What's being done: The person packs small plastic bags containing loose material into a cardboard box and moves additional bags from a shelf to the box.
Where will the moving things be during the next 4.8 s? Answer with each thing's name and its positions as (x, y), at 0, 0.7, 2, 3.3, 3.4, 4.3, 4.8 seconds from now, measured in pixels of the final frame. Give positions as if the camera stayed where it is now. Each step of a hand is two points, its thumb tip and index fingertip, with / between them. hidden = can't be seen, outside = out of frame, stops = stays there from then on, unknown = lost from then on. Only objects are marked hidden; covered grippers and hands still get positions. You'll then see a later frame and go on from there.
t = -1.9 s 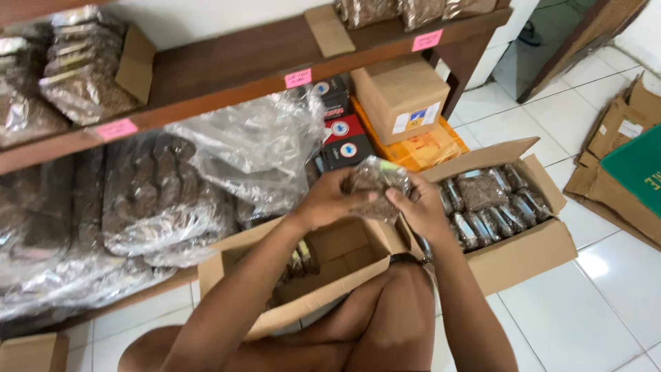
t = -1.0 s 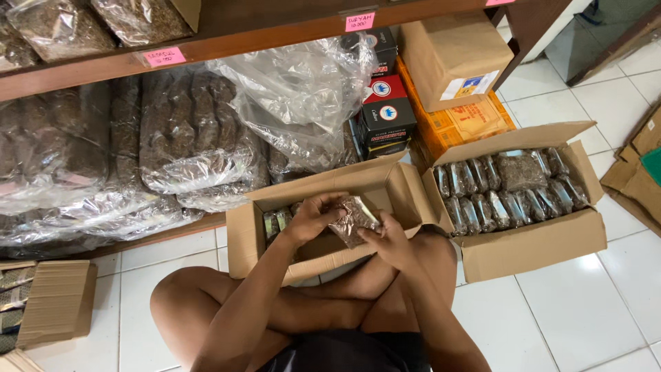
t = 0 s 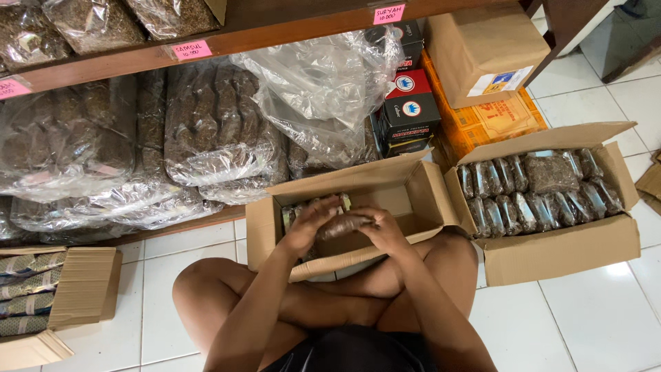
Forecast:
clear bag of brown shreds with green label: (342, 225) (332, 231) (328, 235) (322, 249) stops
left hand: (339, 209)/(340, 198) (332, 233)/(323, 208) (307, 228)/(308, 222) (312, 235)/(321, 246) (312, 234)/(319, 247) (325, 246)/(322, 235) (317, 244)/(320, 231)
right hand: (353, 222)/(345, 212) (336, 223)/(342, 230) (331, 236)/(341, 234) (330, 251)/(331, 247) (324, 247)/(329, 245) (327, 218)/(343, 213) (323, 216)/(333, 209)

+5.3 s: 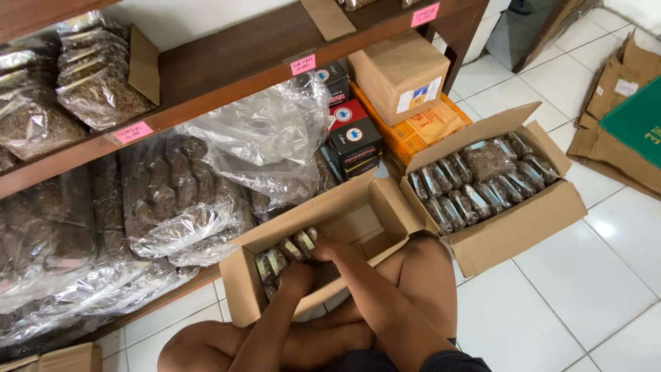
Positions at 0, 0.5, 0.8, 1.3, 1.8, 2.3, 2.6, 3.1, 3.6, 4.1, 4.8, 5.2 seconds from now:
clear bag of brown shreds with green label: hidden outside outside outside outside outside outside outside outside outside (374, 220) (359, 232)
left hand: (305, 277)/(302, 283) (326, 282)/(325, 280) (325, 290)/(318, 291) (340, 281)/(334, 276) (375, 245)/(377, 241) (358, 15)/outside outside outside outside (364, 0)/outside (360, 245)/(353, 219) (367, 271)/(339, 230)
right hand: (305, 253)/(318, 236) (345, 256)/(362, 256) (361, 244)/(369, 247) (362, 243)/(370, 249) (372, 234)/(368, 230) outside (377, 0)/outside outside outside outside (372, 225)/(377, 212) (364, 238)/(366, 216)

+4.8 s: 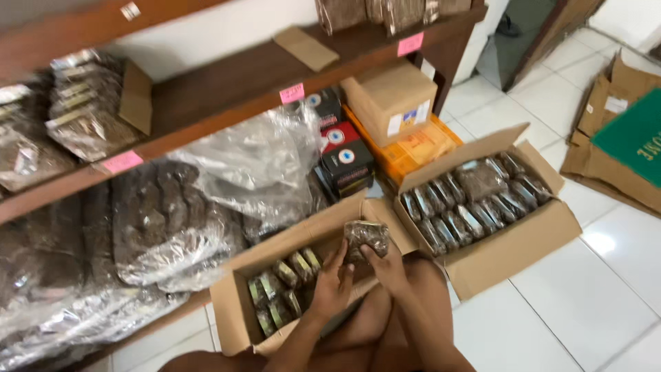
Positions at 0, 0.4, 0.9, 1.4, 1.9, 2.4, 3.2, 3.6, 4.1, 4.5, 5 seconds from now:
clear bag of brown shreds with green label: (366, 240) (351, 252) (336, 258) (342, 260) (341, 263) (341, 261) (312, 285) (303, 290) (302, 299) (308, 304) (308, 301)
left hand: (351, 266)/(344, 239) (359, 291)/(331, 251) (332, 276)/(325, 264) (328, 268)/(327, 265) (335, 268)/(335, 260) (334, 266)/(322, 258) (304, 282)/(306, 278) (296, 291)/(293, 285) (300, 292)/(295, 288) (303, 299)/(310, 300) (293, 298)/(303, 308)
right hand: (364, 245)/(369, 232) (356, 258)/(359, 235) (333, 270)/(349, 242) (344, 270)/(351, 248) (337, 269)/(346, 257) (337, 275)/(349, 259) (302, 283)/(318, 280) (296, 303)/(308, 271) (301, 307)/(303, 281) (316, 306)/(313, 285) (319, 296)/(329, 301)

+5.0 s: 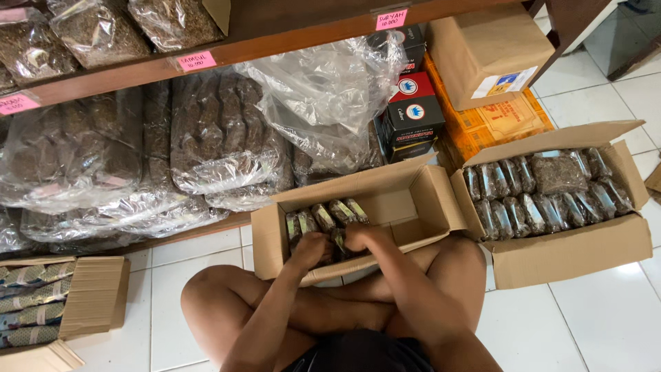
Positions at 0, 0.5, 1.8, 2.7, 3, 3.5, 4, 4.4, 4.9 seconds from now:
clear bag of brown shreds with green label: (338, 244) (336, 249) (344, 248) (342, 247) (340, 243) (356, 239) (367, 235) (379, 231) hidden
left hand: (326, 238)/(332, 249) (338, 254)/(337, 264) (344, 256)/(336, 252) (338, 243)/(335, 234) (345, 242)/(342, 230) (361, 240)/(365, 227) (374, 244)/(378, 227) (413, 157)/(419, 144) outside
right hand: (349, 242)/(357, 249) (342, 252)/(346, 248) (343, 226)/(348, 223) (348, 217)/(350, 200) (342, 215)/(347, 203) (368, 219)/(375, 197) (385, 222)/(385, 209) (444, 148)/(432, 138) outside

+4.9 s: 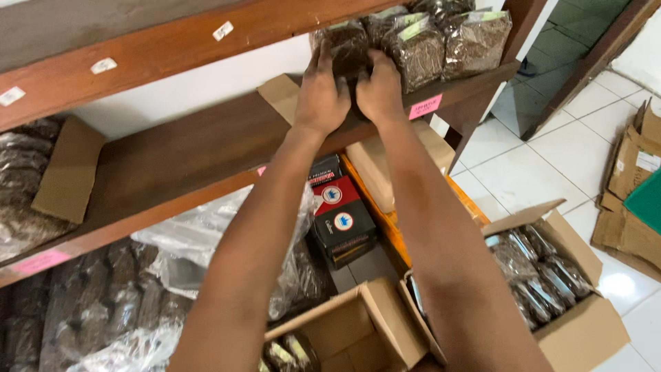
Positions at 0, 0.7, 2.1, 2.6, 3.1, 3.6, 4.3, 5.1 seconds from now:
clear bag of brown shreds with green label: (344, 49) (348, 47) (353, 71) (367, 275) (327, 365) outside outside outside
left hand: (338, 75)/(326, 38) (339, 81)/(334, 43) (342, 87)/(332, 61) (356, 289)/(354, 289) outside outside outside/(284, 371) outside
right hand: (369, 72)/(365, 51) (360, 82)/(365, 48) (361, 86)/(381, 57) (348, 291)/(367, 242) outside/(337, 344) outside/(325, 367) outside outside/(311, 366)

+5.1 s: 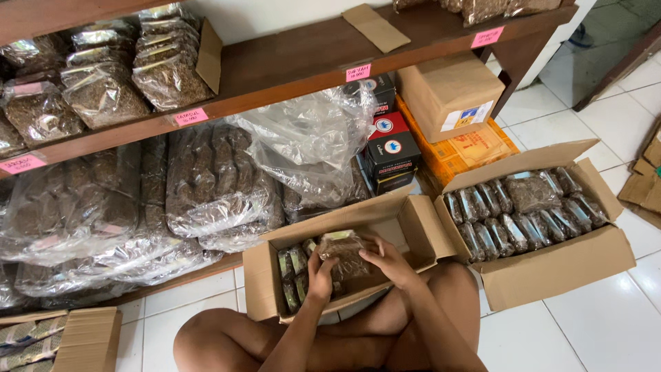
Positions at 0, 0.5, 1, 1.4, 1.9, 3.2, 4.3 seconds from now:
clear bag of brown shreds with green label: (344, 255) (350, 261) (355, 248) (358, 252) (365, 248) (344, 273) (346, 276)
left hand: (343, 248)/(322, 236) (345, 243)/(343, 263) (354, 253)/(344, 267) (357, 256)/(344, 267) (338, 254)/(341, 248) (342, 265)/(335, 261) (349, 273)/(340, 259)
right hand: (357, 247)/(360, 236) (359, 256)/(359, 257) (364, 248)/(366, 249) (359, 256)/(361, 239) (364, 261)/(374, 249) (346, 270)/(357, 278) (338, 251)/(348, 252)

